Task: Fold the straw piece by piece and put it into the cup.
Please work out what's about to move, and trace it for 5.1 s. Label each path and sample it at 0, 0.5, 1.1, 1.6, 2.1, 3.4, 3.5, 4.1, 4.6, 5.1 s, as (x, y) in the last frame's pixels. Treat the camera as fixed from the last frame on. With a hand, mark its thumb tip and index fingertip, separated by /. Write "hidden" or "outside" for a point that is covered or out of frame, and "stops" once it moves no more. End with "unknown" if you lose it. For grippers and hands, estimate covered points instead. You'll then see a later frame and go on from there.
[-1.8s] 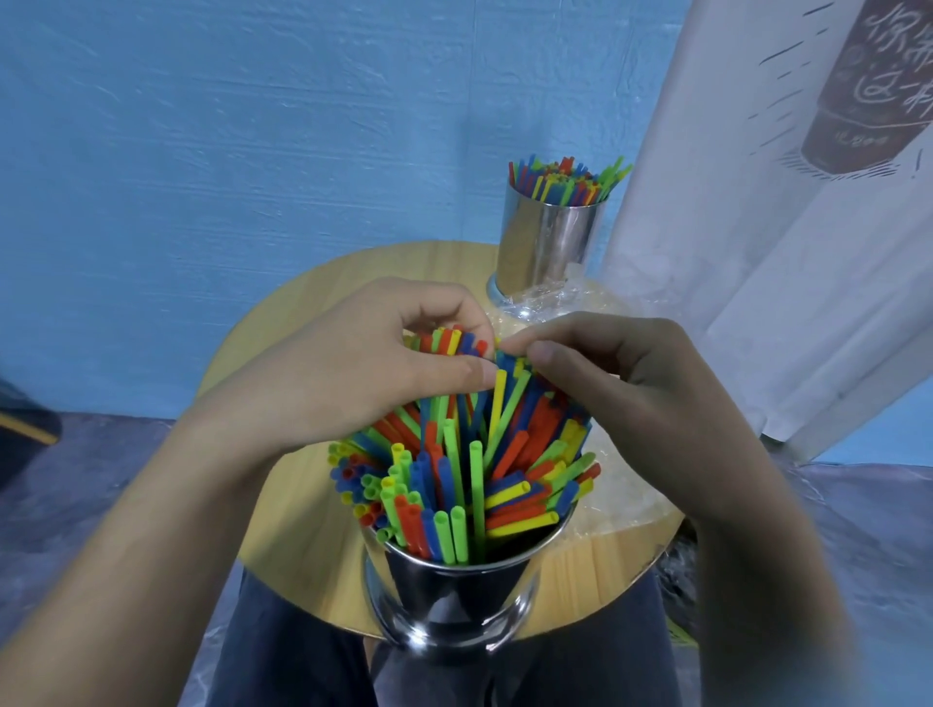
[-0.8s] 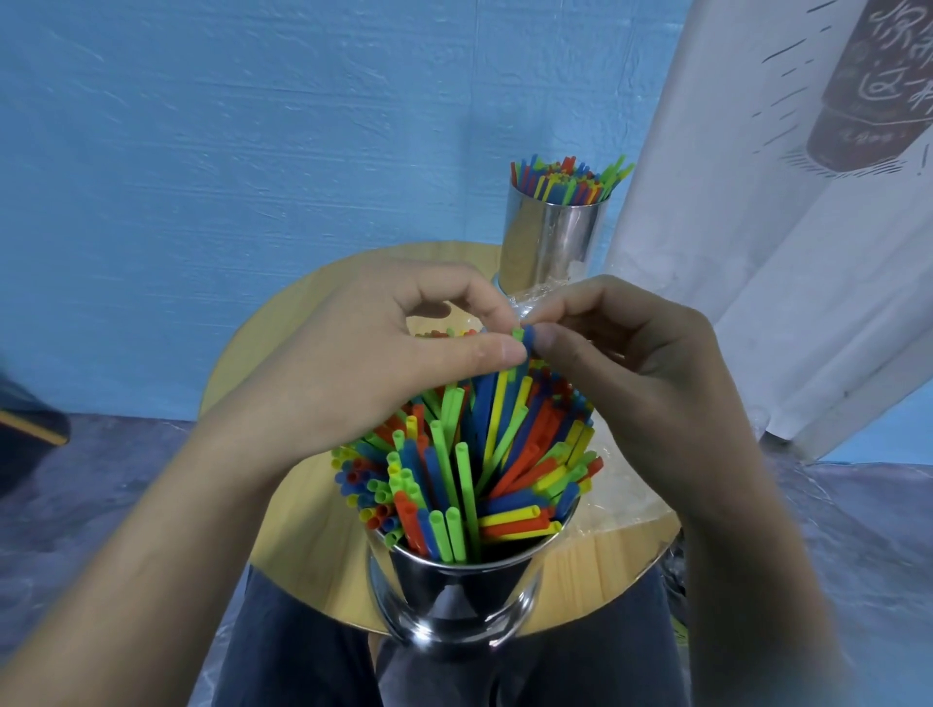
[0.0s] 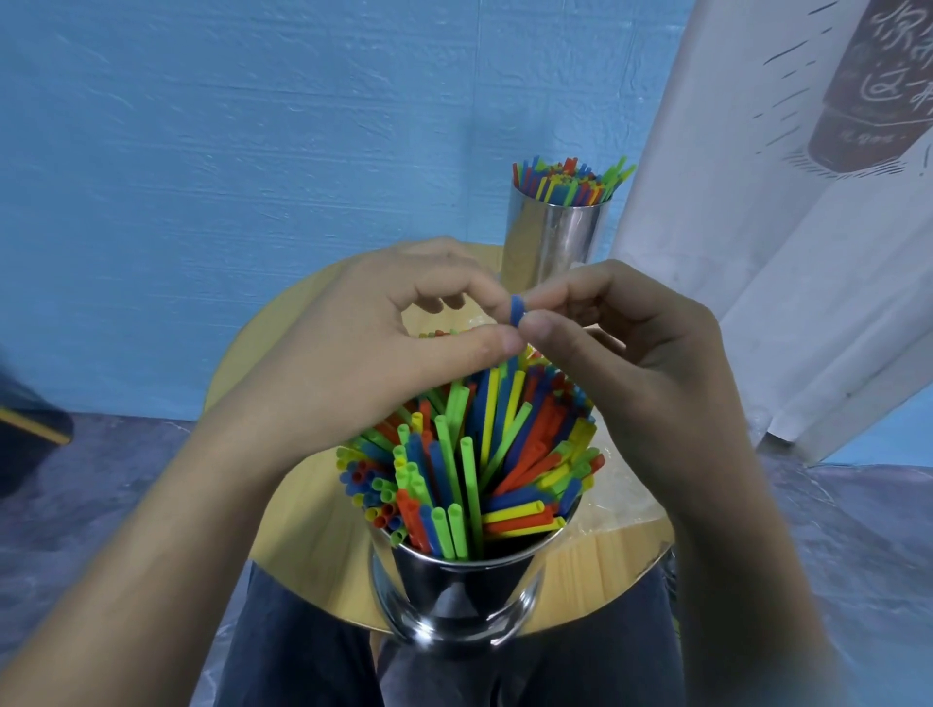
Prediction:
blue straw: (513, 343) (419, 221) (638, 250) (531, 346) hidden hidden hidden hidden hidden hidden
red straw: hidden hidden hidden hidden hidden (494, 326) (500, 329) (456, 338) hidden hidden
left hand: (524, 340)/(522, 334) (380, 146)/(380, 150) (453, 296)/(457, 270) (472, 361)/(481, 356) (479, 360)/(492, 351) (493, 298)/(490, 252) (506, 306)/(502, 259) (446, 294)/(449, 291) (498, 380)/(523, 351) (486, 376)/(498, 374)
right hand: (525, 317)/(524, 313) (525, 335)/(505, 327) (861, 249)/(848, 241) (521, 343)/(510, 312) (532, 357)/(510, 353) (491, 351)/(490, 354) (489, 353)/(488, 361) (523, 348)/(509, 331) (544, 349)/(508, 364) (545, 363)/(536, 369)

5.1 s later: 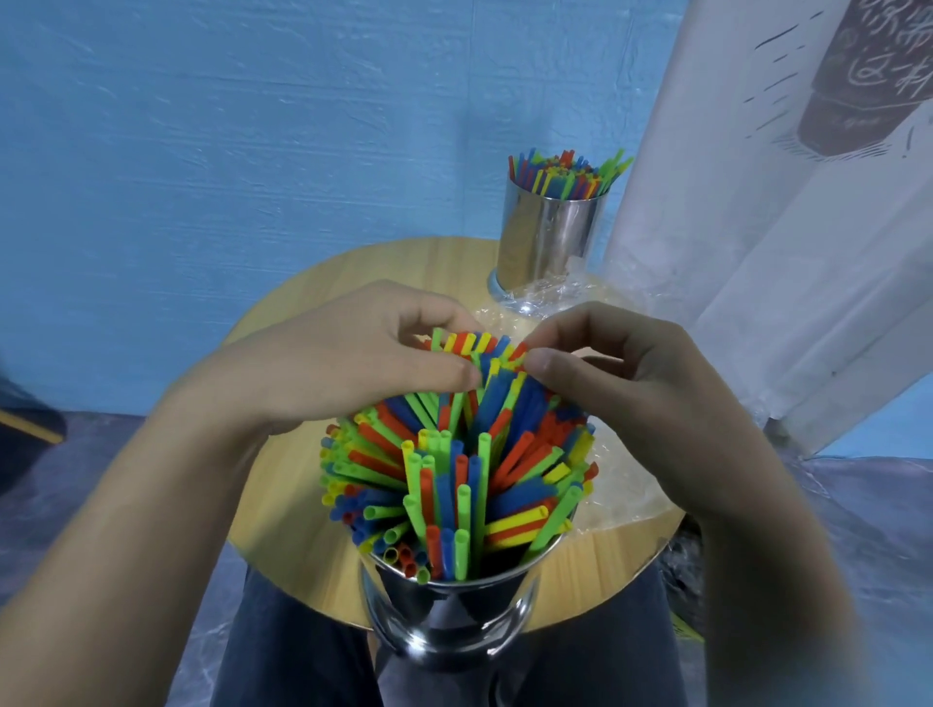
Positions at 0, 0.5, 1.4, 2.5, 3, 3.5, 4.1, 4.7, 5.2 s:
green straw: hidden hidden hidden (483, 375) (481, 357) (473, 315) (437, 181) (662, 292) (518, 383)
left hand: (482, 374)/(494, 372) (498, 372)/(462, 354) (485, 365)/(475, 359) (505, 372)/(495, 341) (507, 355)/(483, 320) (458, 248)/(462, 253) (360, 108)/(350, 56) (478, 372)/(504, 314) (500, 347)/(504, 349)
right hand: (542, 361)/(533, 367) (542, 342)/(518, 329) (531, 353)/(489, 359) (538, 350)/(500, 357) (541, 347)/(495, 343) (538, 336)/(505, 330) (544, 311)/(521, 315) (717, 232)/(692, 241) (537, 330)/(524, 340)

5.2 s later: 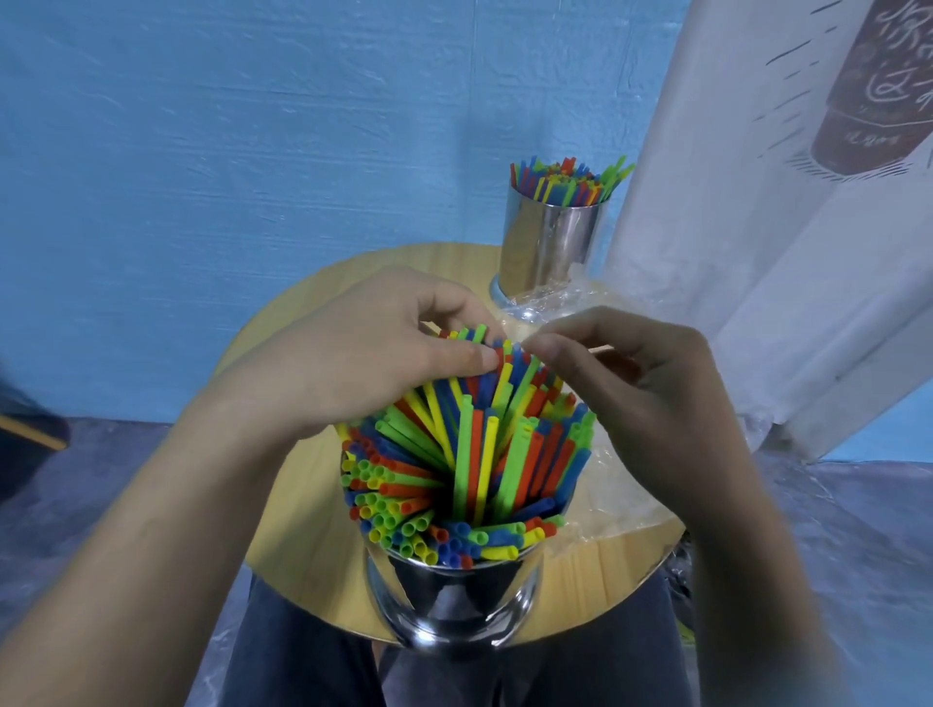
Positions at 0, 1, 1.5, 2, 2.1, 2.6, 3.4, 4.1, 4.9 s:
blue straw: hidden (396, 219) (429, 243) (641, 270) (654, 299) (548, 350) hidden hidden hidden
blue straw: hidden hidden hidden hidden hidden hidden (488, 306) (579, 248) (568, 330)
left hand: (504, 355)/(508, 357) (319, 108)/(315, 81) (285, 150)/(273, 154) (472, 284)/(454, 253) (512, 341)/(511, 291) (508, 348)/(520, 351) (476, 226)/(473, 217) (391, 219)/(389, 217) (510, 300)/(509, 311)
right hand: (541, 339)/(528, 348) (537, 342)/(508, 337) (548, 328)/(539, 312) (728, 252)/(697, 255) (744, 248)/(723, 258) (551, 339)/(573, 283) (543, 358)/(523, 363) (670, 269)/(634, 262) (576, 314)/(613, 248)

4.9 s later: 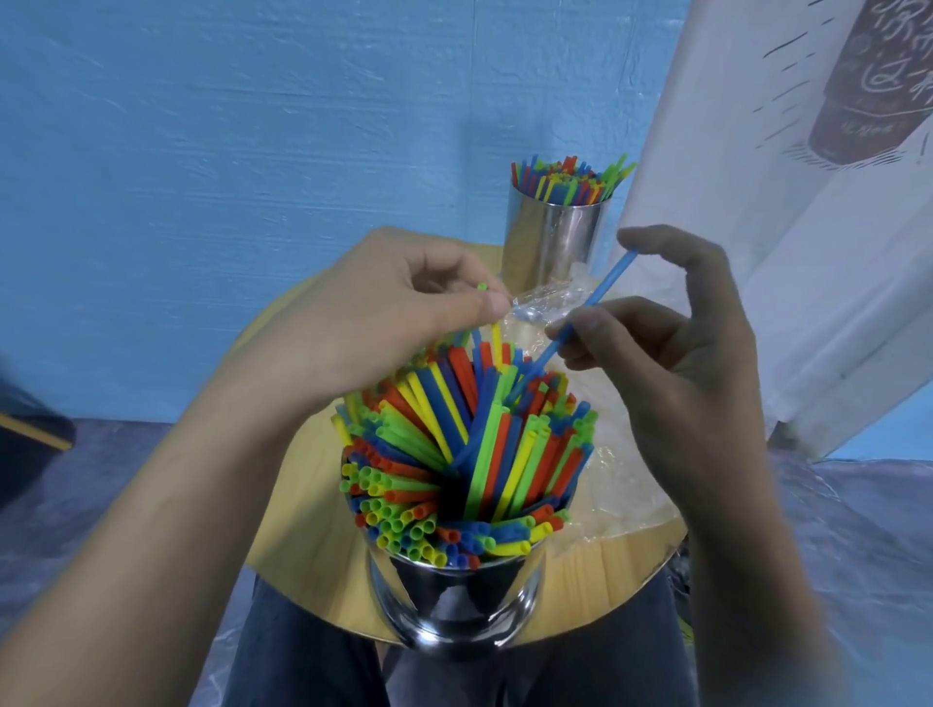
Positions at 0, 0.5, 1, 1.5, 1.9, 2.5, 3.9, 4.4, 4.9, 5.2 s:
blue straw: (569, 331) (553, 345) hidden hidden hidden hidden hidden hidden hidden hidden
yellow straw: (496, 346) (500, 340) (504, 334) (510, 318) (469, 251) (540, 259) hidden hidden hidden hidden
left hand: (511, 301)/(509, 311) (506, 343)/(512, 341) (508, 292)/(512, 258) (520, 269)/(514, 236) (476, 190)/(467, 192) (410, 229)/(406, 243) (448, 333)/(477, 358) (441, 332)/(471, 359) (497, 387)/(510, 370) (519, 370)/(514, 365)
right hand: (577, 314)/(614, 247) (590, 307)/(593, 272) (536, 331)/(525, 359) (520, 353)/(512, 372) (521, 349)/(513, 366) (641, 283)/(616, 267) (549, 341)/(522, 352) (549, 353)/(505, 363) (559, 349)/(518, 353) (576, 360)/(543, 349)

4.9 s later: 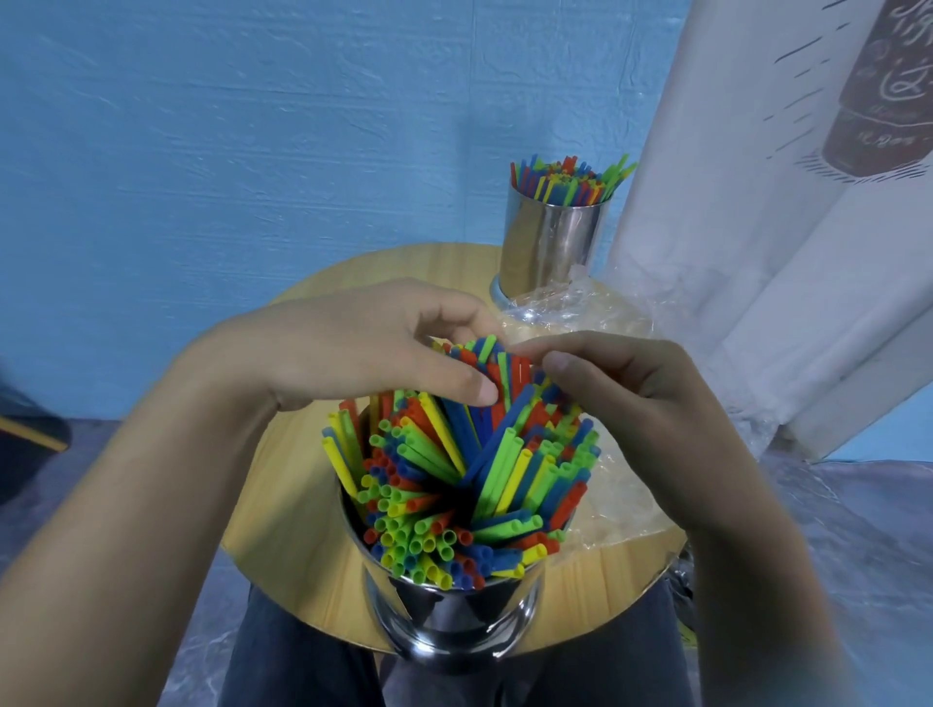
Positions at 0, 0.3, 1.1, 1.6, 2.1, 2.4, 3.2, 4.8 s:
blue straw: hidden hidden hidden hidden hidden hidden (398, 246) (666, 325)
left hand: (495, 394)/(509, 376) (517, 376)/(513, 371) (513, 386)/(474, 374) (486, 370)/(503, 342) (500, 353)/(505, 344) (489, 356)/(483, 345) (303, 123)/(313, 101) (494, 361)/(492, 345)
right hand: (558, 355)/(516, 359) (576, 366)/(542, 355) (530, 399)/(495, 374) (535, 390)/(498, 369) (538, 389)/(499, 374) (539, 391)/(503, 376) (539, 381)/(502, 344) (755, 281)/(718, 290)

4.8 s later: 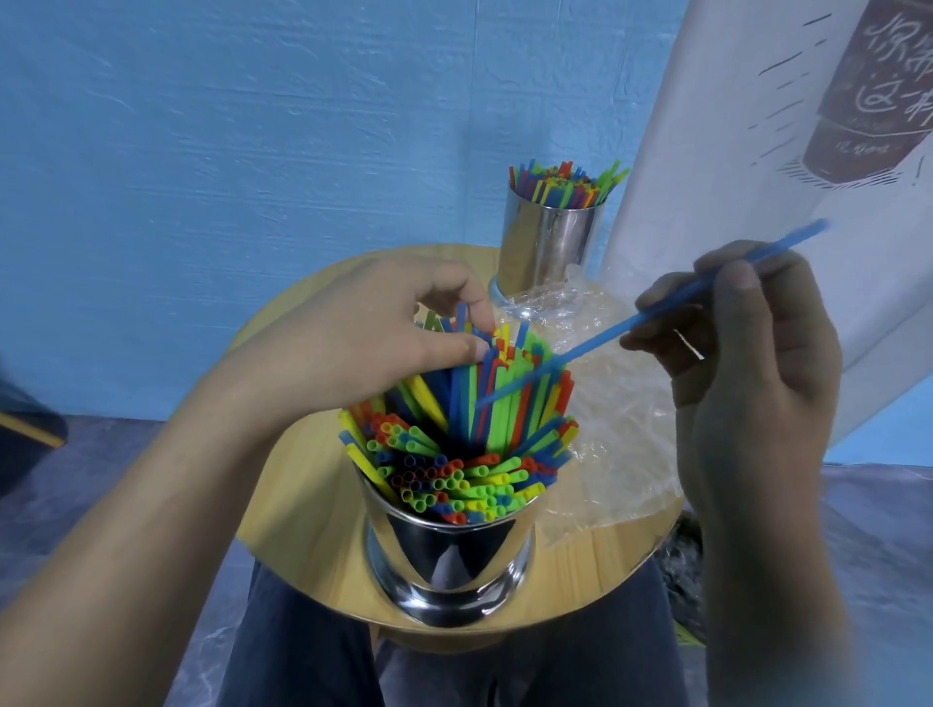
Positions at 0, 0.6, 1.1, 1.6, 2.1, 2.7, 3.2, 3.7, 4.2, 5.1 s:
blue straw: (652, 312) (501, 395) (497, 407) (503, 421) stops
green straw: hidden hidden hidden (489, 335) (426, 243) (493, 274) (589, 331) (514, 379) (505, 386) hidden
left hand: (494, 347)/(492, 331) (500, 353)/(501, 333) (500, 352)/(512, 335) (493, 295)/(487, 283) (349, 144)/(351, 122) (364, 215)/(363, 212) (475, 324)/(497, 330) (475, 330)/(479, 349) (486, 332)/(492, 347) (301, 134)/(297, 113)
right hand: (730, 272)/(697, 280) (553, 334)/(544, 316) (545, 359)/(543, 356) (545, 345)/(540, 357) (556, 328)/(537, 302) (555, 318)/(554, 294) (641, 272)/(612, 289) (577, 311)/(538, 300) (557, 329)/(545, 313) (543, 328)/(525, 320)

